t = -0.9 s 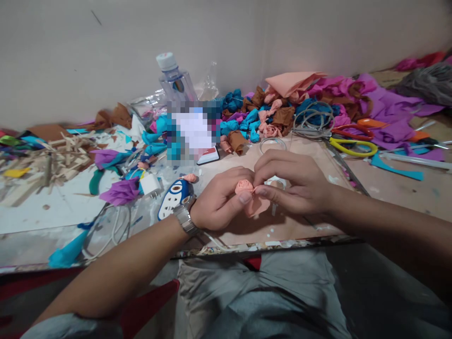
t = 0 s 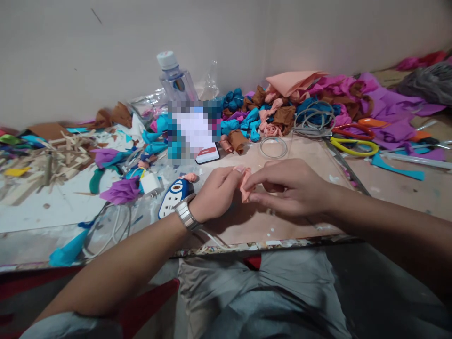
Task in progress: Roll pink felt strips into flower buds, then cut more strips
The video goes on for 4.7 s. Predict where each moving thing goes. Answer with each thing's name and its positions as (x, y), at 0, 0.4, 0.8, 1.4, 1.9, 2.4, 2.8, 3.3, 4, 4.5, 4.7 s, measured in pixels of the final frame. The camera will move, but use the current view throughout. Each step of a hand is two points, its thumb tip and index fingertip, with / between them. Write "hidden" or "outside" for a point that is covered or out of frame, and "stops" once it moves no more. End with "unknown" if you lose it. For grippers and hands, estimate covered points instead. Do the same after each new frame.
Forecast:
peach-pink felt piece: (246, 186) (243, 180) (242, 177) (243, 179) (255, 194) (254, 197) (249, 197) (254, 155) stops
left hand: (247, 165)/(246, 191) (243, 161)/(242, 190) (242, 160)/(244, 188) (242, 160)/(242, 188) (253, 177)/(251, 198) (250, 182)/(250, 209) (248, 178)/(258, 195) (236, 167)/(238, 163) (237, 160)/(232, 162) (234, 160)/(237, 157) (237, 160)/(233, 159)
right hand: (253, 200)/(248, 195) (254, 194)/(250, 194) (250, 194)/(245, 188) (250, 190)/(249, 189) (254, 183)/(256, 184) (249, 186)/(248, 178) (254, 188)/(242, 180) (265, 152)/(262, 152) (265, 151)/(262, 157) (264, 151)/(265, 154) (265, 150)/(263, 153)

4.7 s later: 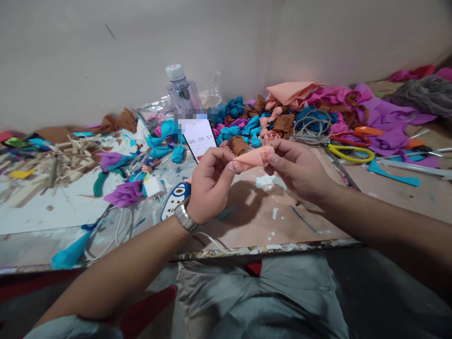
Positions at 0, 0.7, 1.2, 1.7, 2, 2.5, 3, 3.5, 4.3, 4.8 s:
peach-pink felt piece: (254, 159) (254, 159) (255, 158) (256, 159) (256, 157) (257, 164) (255, 163) (257, 169) (256, 168) (257, 165)
left hand: (239, 165)/(236, 164) (239, 165)/(232, 163) (233, 162)/(230, 162) (243, 168)/(239, 169) (240, 165)/(232, 167) (246, 167)/(241, 174) (242, 171)/(239, 163) (244, 179)/(235, 179) (246, 180)/(234, 178) (247, 174)/(239, 172)
right hand: (266, 155)/(264, 158) (264, 157)/(264, 157) (267, 154)/(268, 156) (266, 155)/(269, 157) (267, 159)/(270, 155) (262, 174)/(267, 165) (268, 155)/(267, 157) stops

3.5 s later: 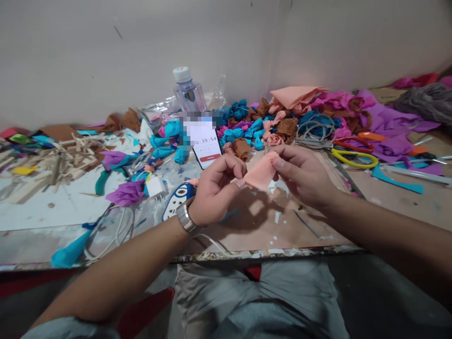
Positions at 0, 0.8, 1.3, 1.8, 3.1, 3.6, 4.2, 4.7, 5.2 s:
left hand: (248, 181)/(239, 182) (251, 182)/(239, 180) (251, 176)/(243, 174) (247, 172)/(242, 171) (245, 167)/(240, 161) (252, 176)/(251, 184) (262, 181)/(260, 190) (263, 185)/(258, 202) (266, 184)/(259, 206)
right hand: (272, 159)/(271, 167) (271, 158)/(270, 168) (272, 155)/(271, 163) (273, 154)/(270, 162) (273, 153)/(271, 159) (271, 157)/(272, 160) (259, 175)/(263, 173) (256, 180)/(256, 175) (256, 183)/(254, 176)

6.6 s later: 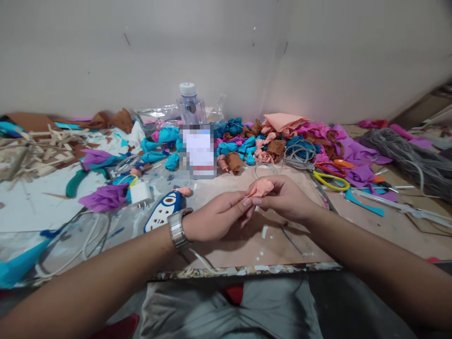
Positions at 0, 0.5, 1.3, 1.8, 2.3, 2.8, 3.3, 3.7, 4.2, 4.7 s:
peach-pink felt piece: (259, 188) (259, 187) (255, 189) (252, 194) (250, 189) (255, 187) (253, 182) (250, 173) stops
left hand: (257, 200)/(248, 222) (254, 198)/(247, 217) (255, 198)/(248, 214) (253, 199)/(260, 186) (251, 191)/(251, 186) (253, 196)/(246, 180) (246, 183)/(244, 175) (239, 173)/(237, 168) (238, 174)/(235, 168) (241, 177)/(235, 169)
right hand: (251, 204)/(253, 200) (249, 203)/(245, 189) (253, 187)/(245, 187) (245, 201)/(246, 205) (245, 195)/(242, 189) (249, 189)/(250, 186) (260, 181)/(262, 173) (266, 180)/(269, 178) (263, 185)/(268, 176) (264, 181)/(266, 170)

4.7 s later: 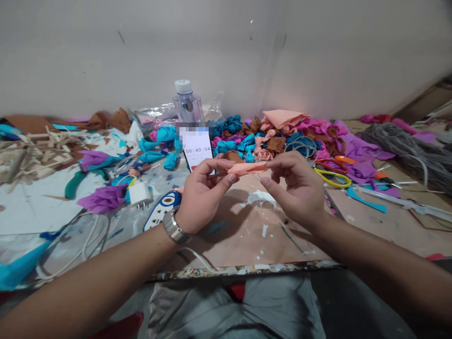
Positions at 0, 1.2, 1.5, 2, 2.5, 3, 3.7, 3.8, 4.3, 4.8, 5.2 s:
peach-pink felt piece: (248, 169) (252, 172) (253, 173) (251, 171) (252, 173) (252, 172) (254, 173) (254, 174) (257, 174) (257, 176) (252, 179)
left hand: (239, 176)/(233, 167) (243, 183)/(236, 175) (243, 184)/(236, 176) (242, 182)/(235, 174) (242, 184)/(236, 175) (242, 183)/(236, 175) (241, 183)/(237, 175) (242, 184)/(238, 176) (243, 187)/(240, 184) (241, 189)/(243, 186) (244, 193)/(244, 184)
right hand: (263, 180)/(265, 168) (267, 174)/(271, 169) (267, 175)/(272, 174) (267, 175)/(273, 169) (268, 176)/(272, 175) (264, 180)/(266, 172) (261, 182)/(266, 181) (264, 178)/(269, 180) (262, 178)/(265, 179) (262, 181)/(269, 160) (261, 176)/(264, 177)

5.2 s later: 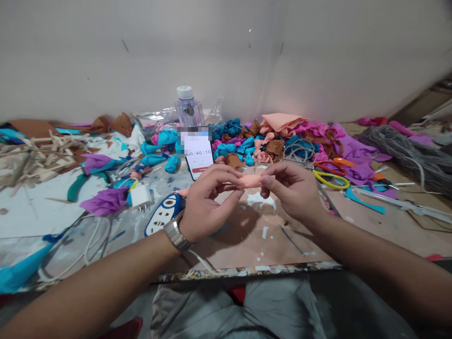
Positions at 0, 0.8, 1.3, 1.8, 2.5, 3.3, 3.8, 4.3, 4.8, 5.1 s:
peach-pink felt piece: (251, 181) (240, 193) (236, 194) (234, 194) (234, 196) (233, 197) (233, 200) (233, 197) (237, 196) (240, 189)
left hand: (244, 195)/(244, 186) (252, 199)/(249, 193) (250, 197)/(248, 195) (251, 195)/(245, 194) (248, 198)/(247, 197) (252, 200)/(246, 200) (247, 203)/(249, 203) (248, 200)/(247, 199) (250, 199)/(244, 192) (252, 200)/(248, 184)
right hand: (261, 178)/(264, 179) (250, 194)/(250, 182) (252, 197)/(251, 194) (256, 197)/(251, 198) (247, 195)/(252, 193) (258, 206)/(250, 206) (247, 199)/(251, 199) (254, 202)/(248, 203) (258, 212)/(246, 210) (258, 200)/(253, 200)

